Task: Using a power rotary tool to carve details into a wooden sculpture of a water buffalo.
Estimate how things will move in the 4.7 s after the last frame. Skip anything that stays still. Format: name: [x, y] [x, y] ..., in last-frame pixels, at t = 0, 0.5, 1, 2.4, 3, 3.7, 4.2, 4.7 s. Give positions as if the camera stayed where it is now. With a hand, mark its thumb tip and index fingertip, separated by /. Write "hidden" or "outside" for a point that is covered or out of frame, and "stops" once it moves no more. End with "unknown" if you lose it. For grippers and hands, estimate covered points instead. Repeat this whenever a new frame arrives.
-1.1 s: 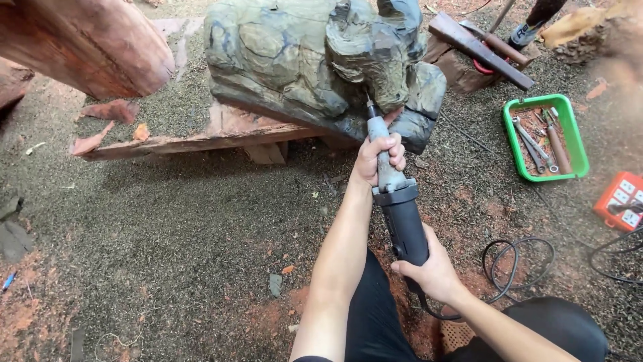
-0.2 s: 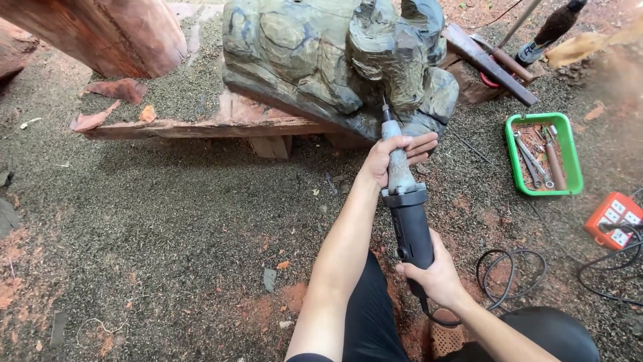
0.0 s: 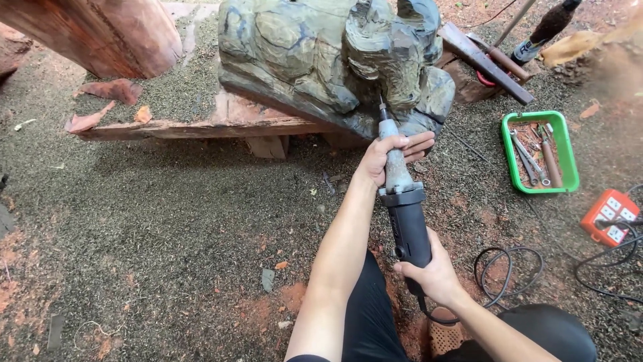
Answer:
left hand: [402, 143]/[424, 137] [398, 146]/[423, 141] [397, 144]/[419, 141] [416, 140]/[432, 133] [413, 146]/[432, 135] [408, 142]/[425, 136] [405, 139]/[408, 142] [407, 148]/[407, 147]

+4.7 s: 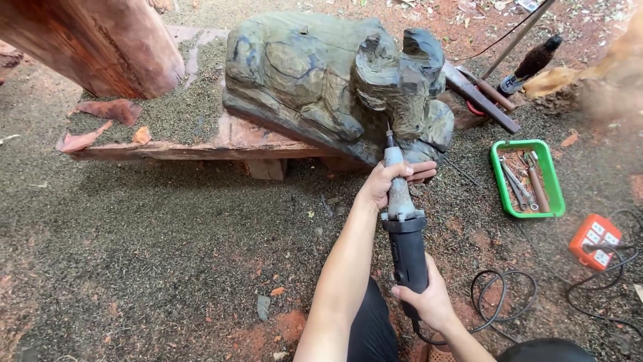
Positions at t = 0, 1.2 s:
black and silver rotary tool: [404, 225] [451, 224]
left hand: [406, 173]/[406, 173] [441, 174]/[435, 164]
right hand: [397, 292]/[408, 252] [489, 305]/[475, 248]

